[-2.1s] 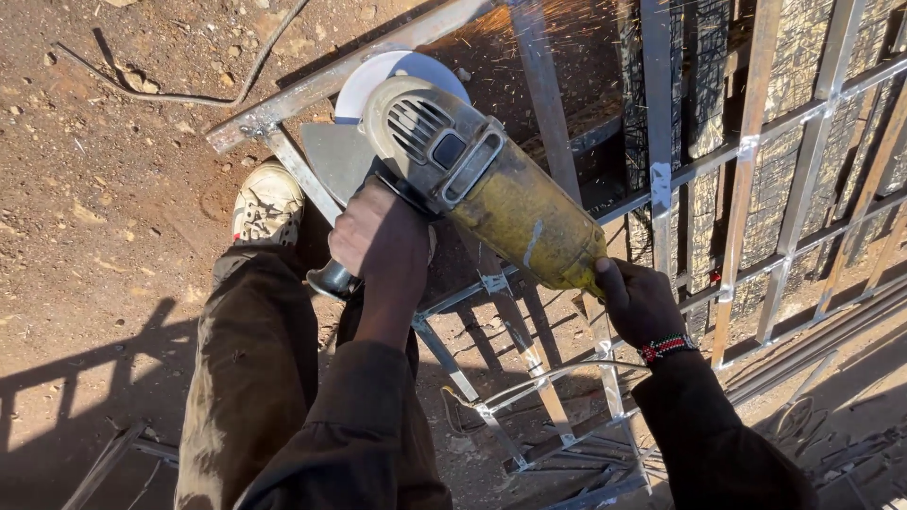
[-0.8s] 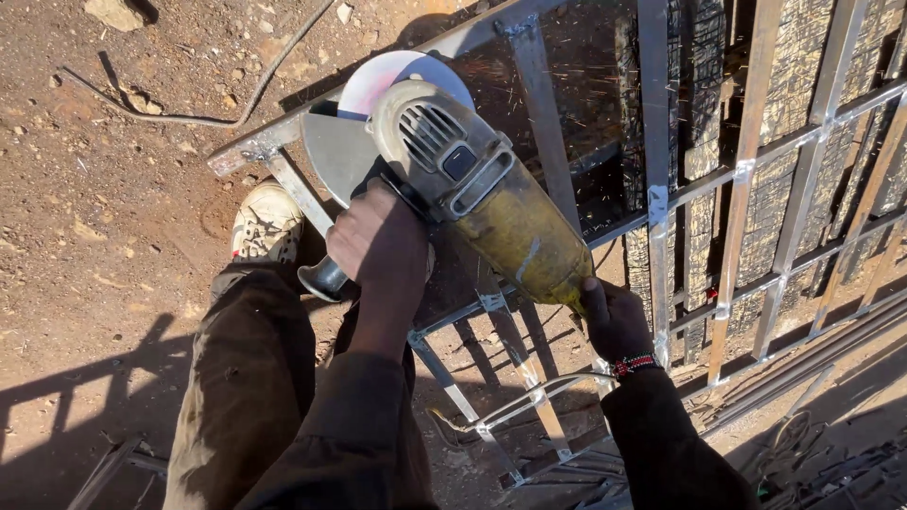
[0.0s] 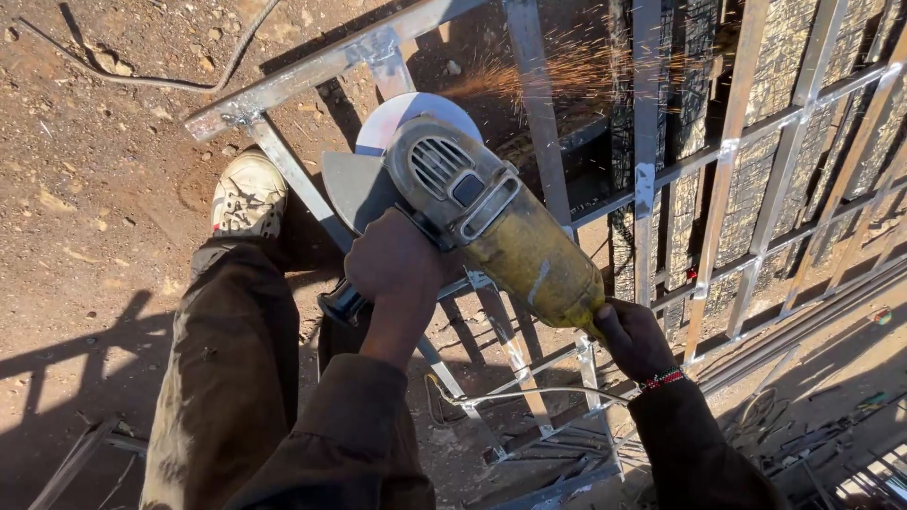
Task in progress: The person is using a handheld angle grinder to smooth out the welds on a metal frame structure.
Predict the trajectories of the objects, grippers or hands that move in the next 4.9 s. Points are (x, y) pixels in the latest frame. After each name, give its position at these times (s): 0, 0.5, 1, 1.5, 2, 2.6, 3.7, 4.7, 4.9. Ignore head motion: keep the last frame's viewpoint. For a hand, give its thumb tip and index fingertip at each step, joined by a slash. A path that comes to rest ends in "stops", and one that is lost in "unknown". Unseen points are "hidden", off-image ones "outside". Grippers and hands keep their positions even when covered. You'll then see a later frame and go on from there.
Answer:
yellow and grey angle grinder: (489, 220) (359, 225) (345, 227) (345, 223) (322, 205) (356, 214) (362, 210) (340, 192) (341, 203)
left hand: (405, 239)/(401, 241) (291, 265)/(290, 278) (270, 275)/(257, 277) (266, 264)/(263, 273) (226, 248)/(222, 252) (293, 235)/(281, 233) (281, 253)/(279, 255) (275, 247)/(260, 246) (263, 258)/(269, 257)
right hand: (603, 301)/(592, 324) (503, 280)/(514, 298) (479, 292)/(487, 310) (473, 285)/(475, 304) (455, 274)/(449, 282) (487, 277)/(488, 285) (493, 274)/(493, 274) (474, 253)/(483, 262) (474, 258)/(482, 261)

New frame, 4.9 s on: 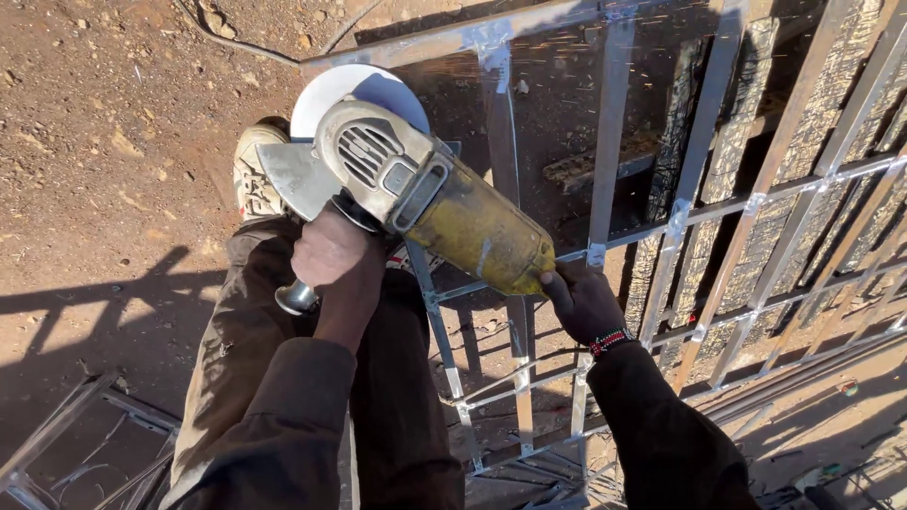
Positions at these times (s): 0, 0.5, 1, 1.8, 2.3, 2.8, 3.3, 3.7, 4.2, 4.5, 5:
yellow and grey angle grinder: (425, 198) (436, 219) (449, 201) (428, 210) (407, 199) (583, 146) (696, 170) (670, 219) (661, 178) (681, 155) (682, 143)
left hand: (344, 237)/(349, 237) (363, 259)/(363, 259) (374, 204)/(355, 225) (338, 238)/(318, 247) (305, 188)/(297, 198) (530, 123)/(512, 106) (665, 153)/(638, 124) (645, 208)/(619, 182) (628, 163)/(609, 137) (637, 140)/(619, 114) (645, 128)/(623, 99)
right hand: (540, 268)/(538, 272) (551, 283)/(543, 285) (556, 274)/(540, 282) (518, 301)/(508, 300) (492, 306)/(478, 321) (595, 287)/(560, 293) (708, 295)/(663, 323) (700, 349)/(665, 363) (704, 307)/(672, 326) (726, 286)/(689, 313) (726, 281)/(688, 315)

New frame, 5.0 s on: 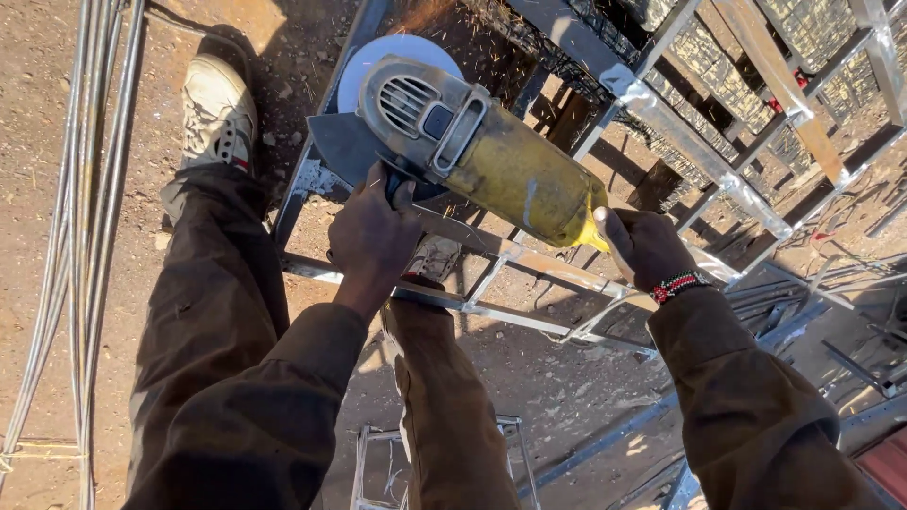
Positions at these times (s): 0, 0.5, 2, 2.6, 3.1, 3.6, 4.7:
yellow and grey angle grinder: (462, 142) (450, 149) (449, 153) (435, 166) (441, 154) (470, 132) (488, 107)
left hand: (409, 184)/(386, 165) (391, 188)/(367, 185) (392, 189)/(370, 170) (383, 200)/(362, 181) (387, 185)/(366, 166) (411, 182)/(397, 169) (418, 148)/(401, 137)
right hand: (601, 209)/(604, 245) (588, 212)/(599, 255) (584, 220)/(578, 244) (567, 228)/(564, 246) (572, 219)/(568, 236) (618, 200)/(625, 228) (630, 194)/(636, 238)

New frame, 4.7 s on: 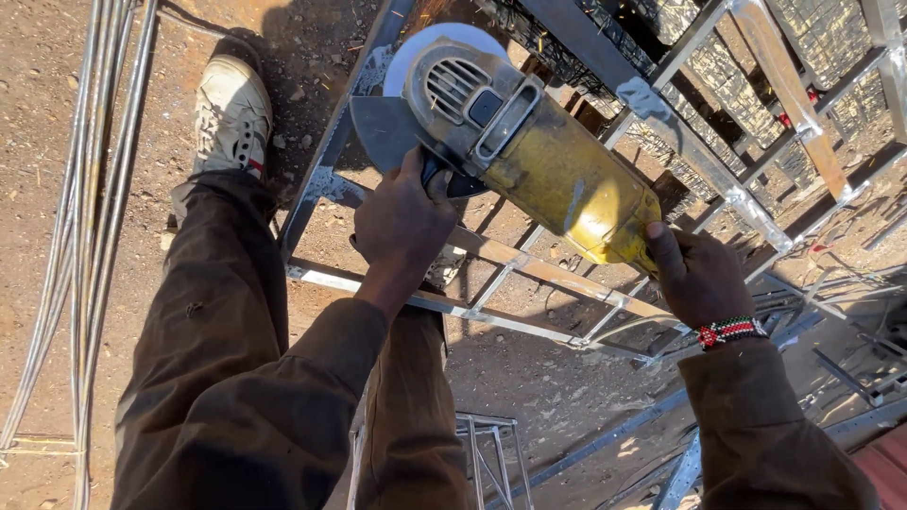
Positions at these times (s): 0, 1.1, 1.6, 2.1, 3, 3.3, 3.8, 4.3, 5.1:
yellow and grey angle grinder: (513, 135) (494, 150) (479, 116) (550, 47) (546, 41) (571, 9) outside (594, 4) outside
left hand: (442, 176)/(424, 162) (436, 182)/(409, 160) (420, 145)/(388, 117) (477, 73)/(446, 49) (469, 67)/(434, 43) (486, 38)/(455, 10) (499, 44)/(471, 42) (504, 48)/(473, 27) (506, 19)/outside
right hand: (653, 228)/(655, 267) (618, 217)/(612, 240) (597, 211)/(582, 222) (662, 182)/(638, 214) (665, 173)/(646, 218) (700, 141)/(679, 192) (785, 104)/(777, 182) (780, 101)/(769, 167) (769, 91)/(746, 149)

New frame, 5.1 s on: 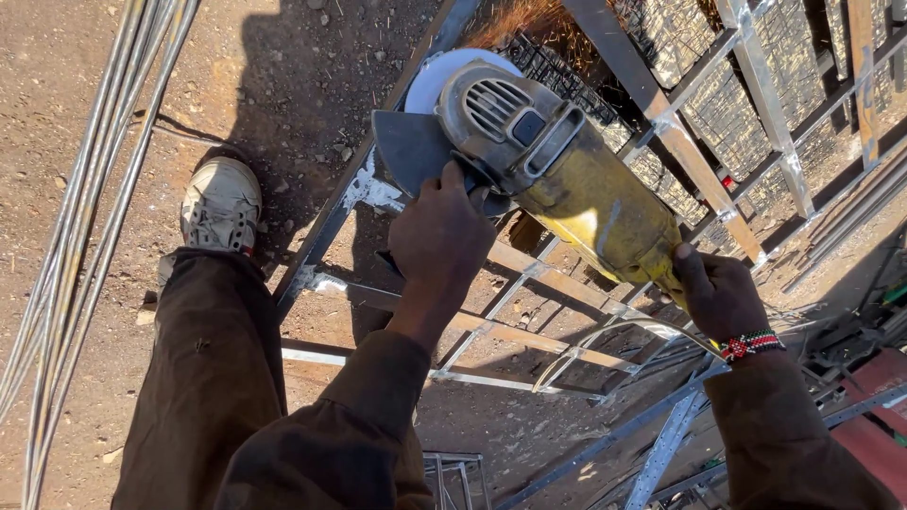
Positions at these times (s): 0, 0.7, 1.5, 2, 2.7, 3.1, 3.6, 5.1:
yellow and grey angle grinder: (550, 156) (550, 186) (520, 151) (528, 125) (428, 221) (437, 223) (450, 225) (524, 274)
left hand: (482, 195)/(452, 168) (486, 224)/(455, 197) (462, 170)/(434, 137) (470, 122)/(450, 90) (378, 233)/(359, 196) (389, 231)/(369, 206) (402, 226)/(384, 196) (519, 228)/(515, 230)
right hand: (681, 249)/(668, 278) (678, 265)/(668, 288) (606, 253)/(590, 280) (574, 251)/(554, 277) (486, 323)/(461, 339) (478, 331)/(454, 346) (491, 334)/(465, 352) (503, 369)/(472, 359)

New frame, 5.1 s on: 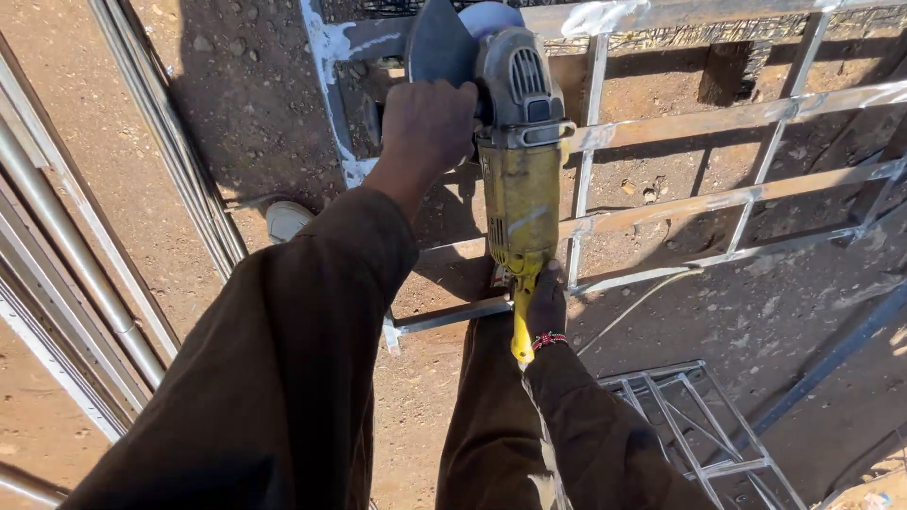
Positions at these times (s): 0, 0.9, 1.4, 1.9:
yellow and grey angle grinder: (517, 153) (458, 125) (649, 126) (572, 113)
left hand: (457, 112)/(456, 116) (396, 122)/(382, 102) (603, 105)/(580, 86) unknown
right hand: (558, 263)/(541, 267) (519, 252)/(488, 269) (635, 238)/(630, 256) (588, 219)/(562, 224)

